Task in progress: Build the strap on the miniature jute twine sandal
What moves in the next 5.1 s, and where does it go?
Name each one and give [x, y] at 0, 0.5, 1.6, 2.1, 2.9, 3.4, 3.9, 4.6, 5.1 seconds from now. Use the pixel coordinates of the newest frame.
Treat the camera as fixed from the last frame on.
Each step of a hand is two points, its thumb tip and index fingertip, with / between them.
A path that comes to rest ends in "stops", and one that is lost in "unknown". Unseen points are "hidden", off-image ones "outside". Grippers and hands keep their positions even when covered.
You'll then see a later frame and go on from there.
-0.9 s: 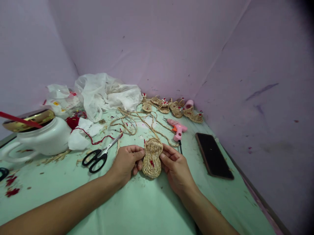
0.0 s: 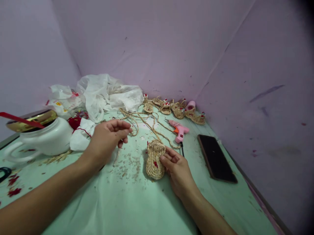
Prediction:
miniature jute sandal sole: [156, 161] [154, 160] hidden [156, 153] [158, 148] stops
black-handled scissors: [102, 155] [102, 155] [102, 155] [106, 148] [99, 151] [100, 144] [100, 145] [84, 124] [108, 158]
long jute twine strand: [132, 121] [132, 121] [132, 121] [132, 121] [117, 119] [119, 120] [120, 122] [120, 120] [125, 119]
red yarn strand: [86, 132] [86, 132] [86, 132] [86, 132] [86, 132] [86, 132] [91, 134] [89, 116] [99, 133]
left hand: [133, 133]/[130, 129] [137, 146]/[136, 152] [119, 139]/[115, 147] [104, 152]/[107, 149] [92, 159]/[96, 159] [100, 150]/[100, 148] [103, 153]/[106, 149] [94, 129]/[97, 129] [110, 163]/[112, 160]

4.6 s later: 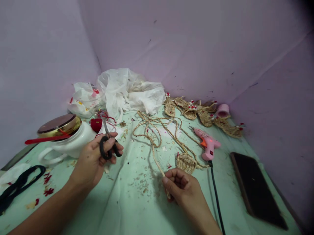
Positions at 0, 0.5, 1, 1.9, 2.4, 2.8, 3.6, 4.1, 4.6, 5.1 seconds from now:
miniature jute sandal sole: [185, 164] [185, 164] [185, 164] [185, 164] [185, 164] [185, 164] [186, 175] [183, 172] [186, 172] [186, 171]
black-handled scissors: [108, 139] [131, 175] [145, 186] stops
long jute twine strand: [148, 136] [151, 136] [156, 133] [154, 135] [152, 134] [152, 134] [154, 136] stops
red yarn strand: [110, 121] [120, 136] stops
left hand: [117, 141]/[119, 138] [134, 179]/[133, 172] unknown
right hand: [160, 176]/[165, 182] [175, 176]/[174, 175] [200, 171]/[197, 167] [203, 171]/[198, 166] [200, 169]/[196, 164] [199, 168]/[195, 163] [195, 168]/[194, 165] [194, 167]/[193, 166] [195, 167]/[193, 163] [194, 168]/[195, 163]

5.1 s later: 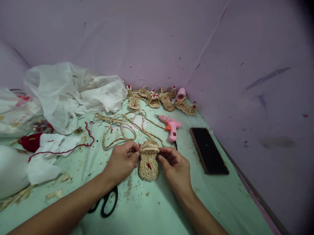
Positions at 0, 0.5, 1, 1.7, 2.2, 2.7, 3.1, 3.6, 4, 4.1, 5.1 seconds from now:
left hand: [139, 153]/[139, 154] [140, 151]/[139, 151] [141, 153]/[141, 153] [137, 159]/[141, 160] [141, 159]/[146, 154] [144, 158]/[145, 155] [146, 157]/[146, 152] [143, 151]/[145, 151] [142, 150]/[143, 149] [142, 150]/[142, 148] [142, 149]/[140, 147]

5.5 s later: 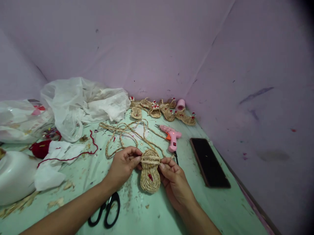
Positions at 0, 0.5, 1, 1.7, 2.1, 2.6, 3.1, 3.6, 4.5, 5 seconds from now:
long jute twine strand: [119, 141] [119, 141] [119, 141] [118, 140] [115, 145] [114, 147] [114, 146] [115, 144] [113, 147] [113, 147]

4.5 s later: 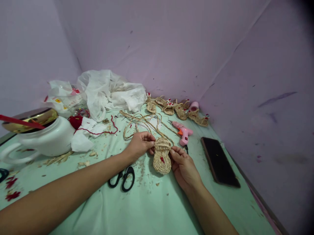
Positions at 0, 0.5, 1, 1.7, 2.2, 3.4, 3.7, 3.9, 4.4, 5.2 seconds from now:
right hand: [170, 150]/[173, 149] [170, 151]/[173, 149] [170, 150]/[174, 149] [174, 154]/[174, 146] [180, 150]/[177, 151] [176, 147]/[175, 152] [176, 147]/[175, 149] [176, 147]/[174, 148] [175, 147]/[174, 150] [173, 147]/[175, 150]

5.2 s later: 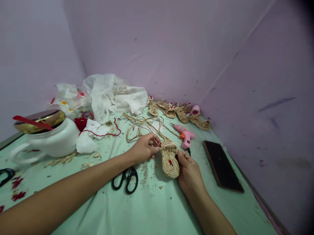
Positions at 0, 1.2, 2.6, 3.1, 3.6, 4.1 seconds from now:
miniature jute sandal sole: [170, 160] [166, 152] stops
black-handled scissors: [127, 175] [133, 166] [145, 178] [145, 178] [117, 128] [115, 128]
long jute twine strand: [136, 129] [139, 134] [139, 136] [139, 136] [139, 136] [146, 126]
left hand: [160, 150]/[160, 145] [124, 182]/[130, 174] [150, 193]/[152, 188] [147, 193]/[152, 187] [117, 132]/[114, 131] [139, 129]/[139, 128]
right hand: [176, 150]/[177, 152] [156, 155]/[155, 159] [155, 164]/[158, 177] [153, 165]/[151, 178] [201, 142]/[199, 140] [195, 144]/[191, 143]

